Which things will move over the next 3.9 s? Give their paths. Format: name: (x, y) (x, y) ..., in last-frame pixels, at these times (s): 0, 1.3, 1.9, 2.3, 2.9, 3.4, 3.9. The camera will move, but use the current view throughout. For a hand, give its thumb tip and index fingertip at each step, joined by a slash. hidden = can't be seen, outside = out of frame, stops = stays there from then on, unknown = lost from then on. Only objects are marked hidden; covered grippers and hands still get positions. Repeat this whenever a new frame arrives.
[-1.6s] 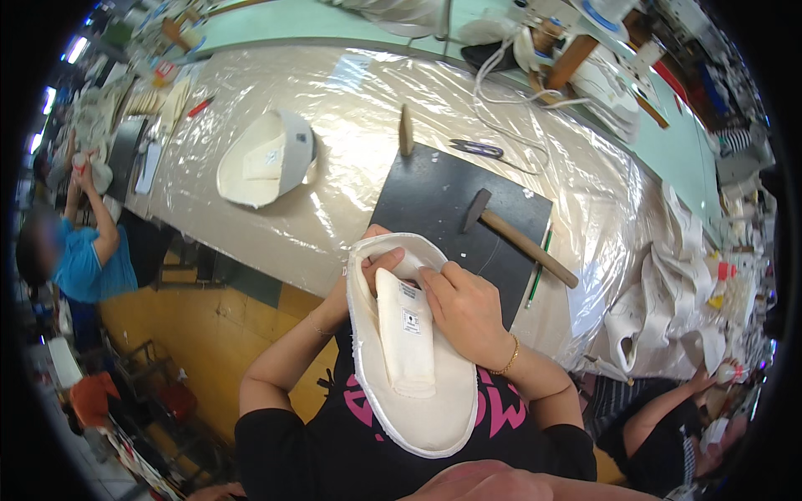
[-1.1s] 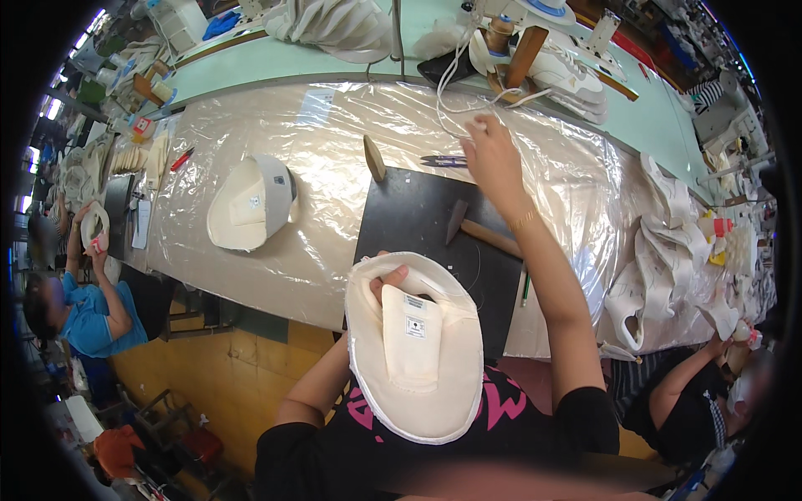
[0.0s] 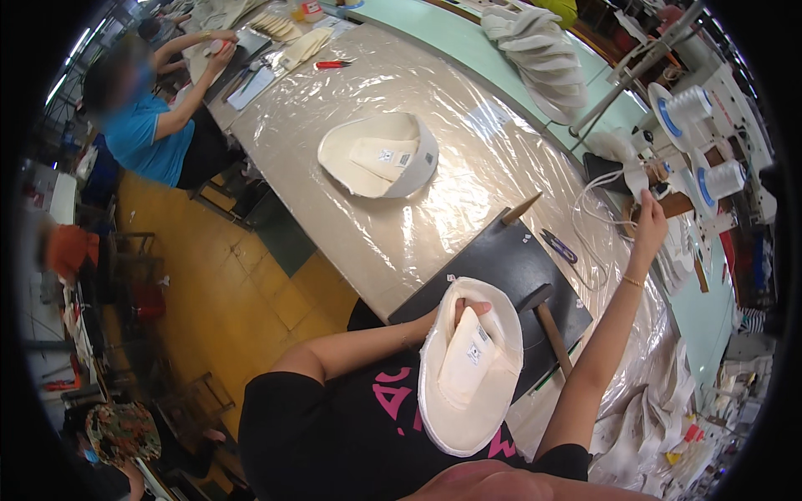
right hand: (646, 192)/(645, 194) outside unknown

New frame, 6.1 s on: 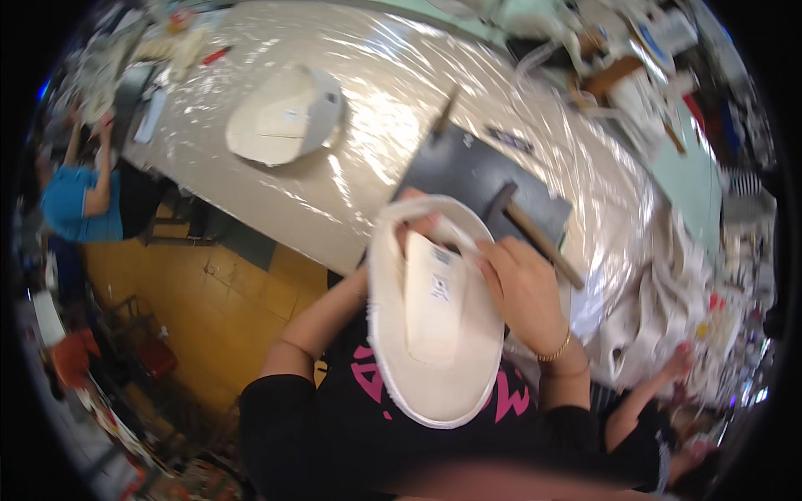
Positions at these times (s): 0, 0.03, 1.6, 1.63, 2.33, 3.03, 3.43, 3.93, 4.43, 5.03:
cream canvas shoe upper: (434, 311) (430, 313) (440, 278) (438, 271) (438, 216) (433, 215) (437, 214) (450, 214) (445, 218) (443, 221)
left hand: (439, 215)/(435, 212) (433, 214)/(430, 210) (421, 203)/(429, 216) (420, 200)/(430, 211) (419, 178)/(439, 172) (420, 179)/(439, 174) (424, 187)/(435, 173) (423, 181)/(438, 169) (419, 186)/(438, 175) (416, 188)/(437, 172)
right hand: (482, 258)/(481, 243) (484, 262)/(483, 248) (497, 225)/(495, 219) (499, 210)/(497, 205) (465, 122)/(462, 121) (442, 137)/(432, 143) (438, 140)/(430, 151) (462, 135)/(446, 136) (456, 133)/(446, 143) (456, 131)/(463, 151)

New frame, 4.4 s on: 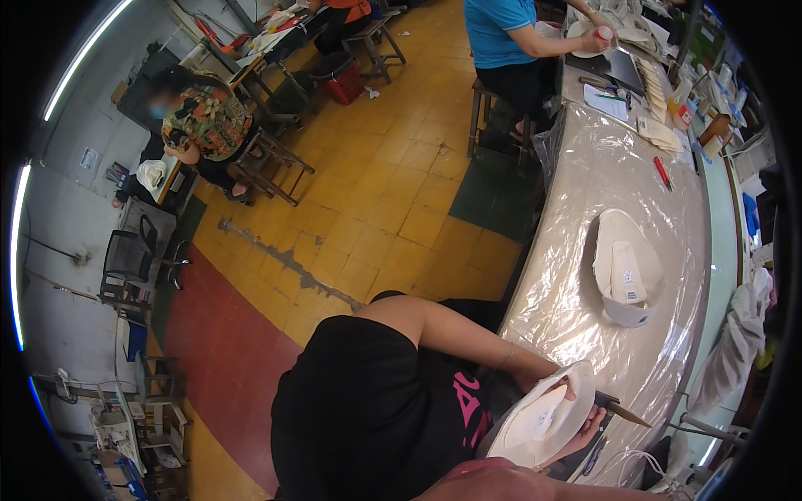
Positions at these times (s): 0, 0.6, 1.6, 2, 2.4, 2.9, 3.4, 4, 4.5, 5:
cream canvas shoe upper: (541, 421) (540, 421) (511, 418) (510, 418) (513, 419) (518, 417) (517, 418) (506, 413) (509, 414) (535, 424)
left hand: (572, 401)/(574, 409) (572, 400)/(577, 409) (564, 398)/(561, 404) (563, 397)/(561, 402) (565, 398)/(563, 403) (565, 393)/(562, 397) (563, 393)/(563, 396) (564, 395)/(553, 406) (562, 392)/(555, 400) (573, 398)/(575, 408)
right hand: (601, 416)/(594, 408) (603, 415)/(589, 424) (594, 416)/(592, 413) (594, 417)/(592, 413) (595, 416)/(592, 412) (595, 427)/(595, 425) (602, 462)/(599, 459) (594, 466)/(596, 463) (591, 471)/(590, 471) (605, 474)/(605, 469)

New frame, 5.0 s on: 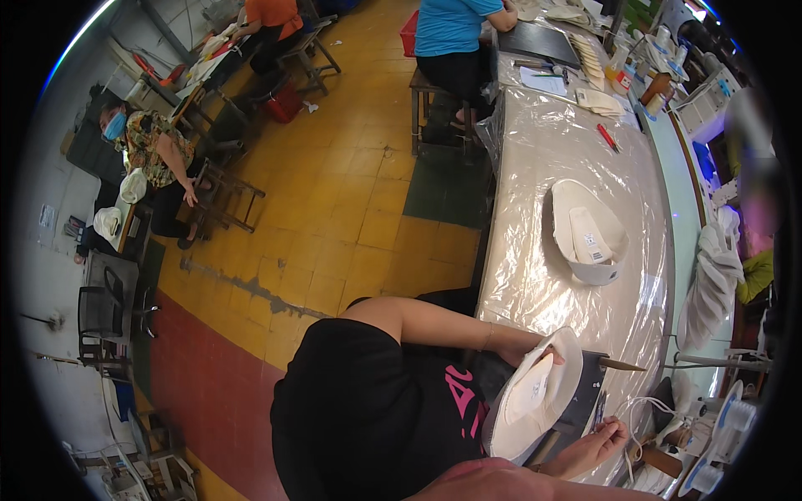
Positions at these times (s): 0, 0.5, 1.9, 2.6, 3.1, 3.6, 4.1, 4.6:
right hand: (615, 424)/(614, 420) (613, 417)/(611, 410) (618, 436)/(612, 435) (615, 441)/(610, 437) (610, 437)/(607, 432) stops

